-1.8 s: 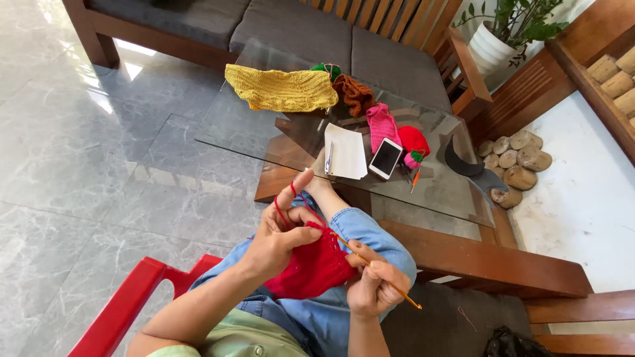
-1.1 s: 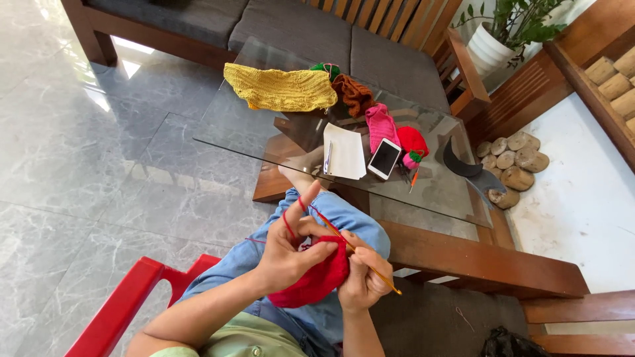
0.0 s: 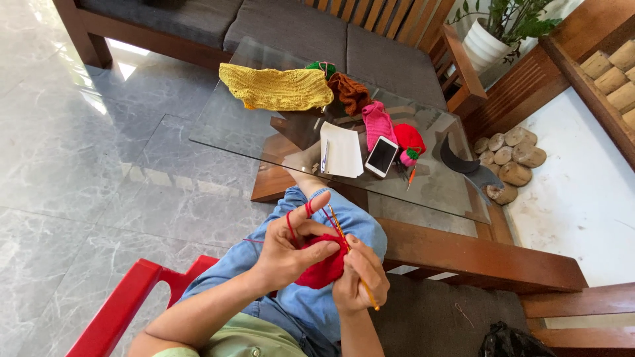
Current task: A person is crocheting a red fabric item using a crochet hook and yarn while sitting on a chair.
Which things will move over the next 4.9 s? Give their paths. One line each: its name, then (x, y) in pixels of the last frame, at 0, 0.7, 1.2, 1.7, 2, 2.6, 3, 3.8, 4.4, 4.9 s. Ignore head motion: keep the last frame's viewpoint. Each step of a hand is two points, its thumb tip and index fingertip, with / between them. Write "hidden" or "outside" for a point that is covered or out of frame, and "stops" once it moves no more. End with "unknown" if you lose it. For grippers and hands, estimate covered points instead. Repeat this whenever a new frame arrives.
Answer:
red crochet piece with yarn: (321, 265) (320, 260) (299, 267) (301, 261) (287, 289) (305, 260) (310, 272) (327, 280) (326, 261) (292, 272)
orange crochet hook: (354, 259) (351, 249) (379, 251) (379, 254) (376, 256) (358, 237) (364, 238) (370, 242) (347, 257) (369, 263)
left hand: (334, 248)/(326, 194) (334, 242)/(324, 190) (321, 227)/(320, 190) (317, 232)/(316, 212) (313, 238)/(319, 214) (323, 239)/(318, 215) (318, 233)/(319, 234) (285, 231)/(310, 215) (332, 252)/(321, 184) (317, 246)/(320, 184)
right hand: (353, 258)/(353, 256) (353, 249)/(350, 252) (377, 251)/(381, 249) (379, 256)/(381, 252) (377, 260)/(380, 256) (366, 238)/(367, 234) (368, 240)/(367, 240) (382, 240)/(379, 240) (346, 260)/(345, 258) (364, 262)/(363, 259)

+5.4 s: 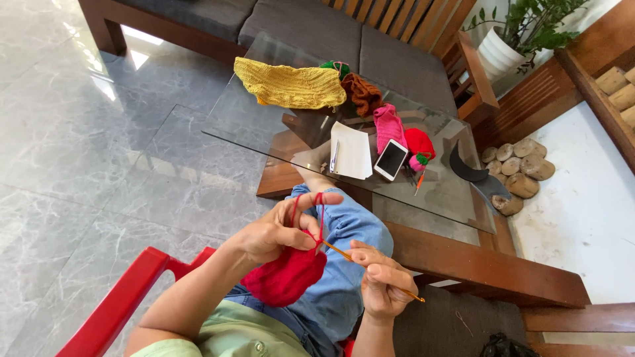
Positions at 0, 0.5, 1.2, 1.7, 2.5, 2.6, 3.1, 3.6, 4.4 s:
red crochet piece with yarn: (286, 275) (291, 272) (302, 263) (307, 258) (309, 264) (308, 263) (305, 265) (305, 264) (326, 257)
orange crochet hook: (373, 271) (375, 265) (381, 250) (391, 249) (350, 240) (348, 240) (399, 261) (380, 253) (374, 247)
left hand: (313, 247)/(338, 201) (317, 243)/(337, 199) (328, 242)/(340, 206) (325, 227)/(333, 198) (326, 233)/(338, 217) (324, 232)/(336, 221) (328, 230)/(334, 217) (328, 231)/(334, 218) (338, 235)/(339, 194)
right hand: (373, 274)/(372, 273) (375, 265)/(372, 265) (385, 250)/(384, 250) (383, 242)/(375, 233) (348, 231)/(342, 227) (349, 232)/(342, 230) (409, 263)/(388, 254) (385, 257)/(370, 246) (369, 246)/(370, 240)

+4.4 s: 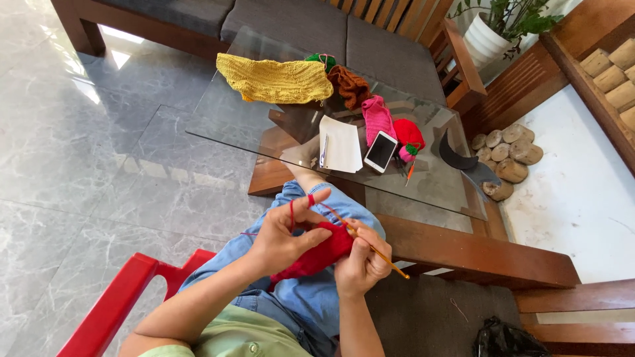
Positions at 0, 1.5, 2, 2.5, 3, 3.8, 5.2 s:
red crochet piece with yarn: (317, 255) (317, 250) (310, 262) (311, 261) (317, 259) (298, 261) (311, 260)
orange crochet hook: (366, 242) (350, 274) (372, 255) (376, 236) (363, 238) (367, 253) (354, 254)
left hand: (329, 232)/(328, 190) (319, 218)/(319, 202) (321, 228)/(324, 199) (323, 224)/(321, 214) (332, 234)/(306, 165) (318, 237)/(307, 170) (330, 237)/(319, 176)
right hand: (361, 241)/(361, 235) (339, 257)/(332, 256) (365, 250)/(363, 241) (379, 236)/(373, 234) (361, 241)/(359, 235) (358, 247)/(359, 243) (344, 243)/(343, 242)

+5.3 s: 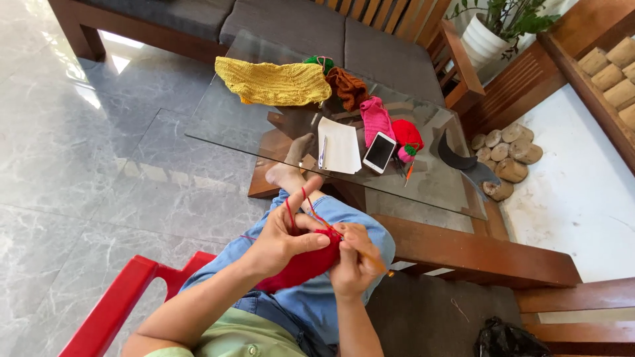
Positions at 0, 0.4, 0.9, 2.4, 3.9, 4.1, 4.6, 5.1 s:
red crochet piece with yarn: (306, 264) (298, 265) (293, 272) (307, 256) (297, 254) (298, 266) (304, 255) (295, 267)
orange crochet hook: (359, 252) (375, 252) (366, 239) (367, 244) (334, 242) (346, 250) (365, 247) (348, 228)
left hand: (326, 239)/(318, 181) (316, 236)/(322, 191) (319, 238)/(328, 208) (305, 229)/(316, 201) (319, 230)/(322, 190) (316, 234)/(323, 199) (310, 217)/(310, 208) (323, 231)/(323, 210)
right hand: (344, 241)/(345, 241) (368, 250)/(373, 247) (368, 241)/(366, 236) (369, 243)/(366, 241) (328, 242)/(333, 240) (345, 250)/(339, 249) (364, 246)/(364, 246) (353, 228)/(353, 228)

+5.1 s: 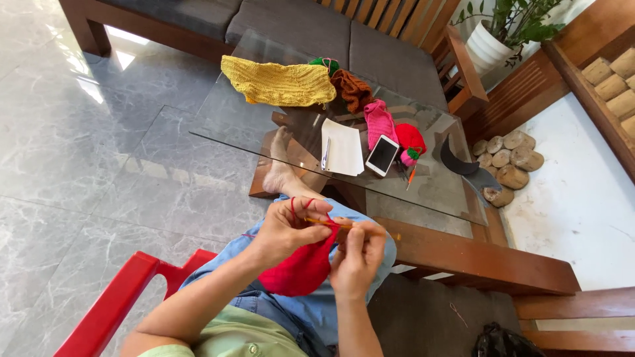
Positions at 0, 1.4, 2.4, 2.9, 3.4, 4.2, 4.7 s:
red crochet piece with yarn: (299, 266) (313, 250) (304, 250) (292, 268) (292, 266) (323, 256) (326, 254)
orange crochet hook: (352, 228) (339, 237) (365, 268) (362, 270) (376, 252) (359, 239) (364, 252)
left hand: (328, 231)/(328, 210) (332, 230)/(317, 178) (315, 222)/(322, 189) (321, 225)/(330, 195) (319, 230)/(330, 195) (326, 226)/(329, 192) (320, 229)/(329, 192)
right hand: (357, 229)/(357, 229) (339, 243)/(338, 243) (361, 268)/(362, 267) (358, 271)/(357, 267) (374, 255)/(380, 253) (357, 241)/(357, 236) (355, 248)/(359, 244)

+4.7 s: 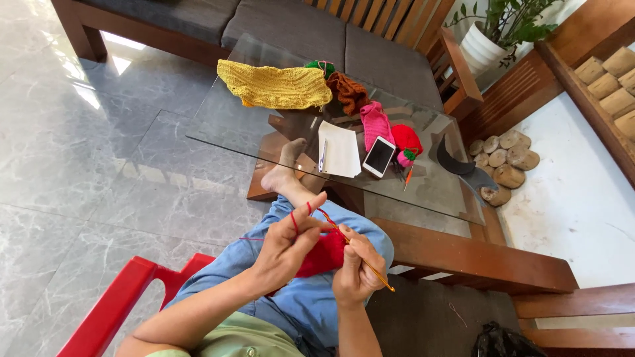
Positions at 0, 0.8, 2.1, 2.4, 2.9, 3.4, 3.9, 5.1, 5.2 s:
red crochet piece with yarn: (321, 255) (313, 267) (299, 261) (294, 263) (296, 262) (308, 268) (311, 264) (288, 275) (303, 263)
orange crochet hook: (359, 252) (352, 240) (372, 258) (374, 262) (375, 271) (360, 243) (346, 248) (375, 242) (367, 240)
left hand: (315, 230)/(323, 193) (328, 236)/(305, 176) (318, 232)/(312, 181) (315, 235)/(319, 187) (315, 233)/(323, 199) (333, 241)/(330, 195) (332, 238)/(323, 188) (322, 245)/(328, 218) (326, 241)/(327, 209)
right hand: (350, 248)/(354, 244) (343, 239)/(345, 236) (365, 254)/(366, 250) (365, 258)/(365, 256) (367, 269)/(371, 267) (358, 246)/(359, 241) (343, 247)/(341, 245) (378, 246)/(377, 239) (368, 245)/(367, 238)

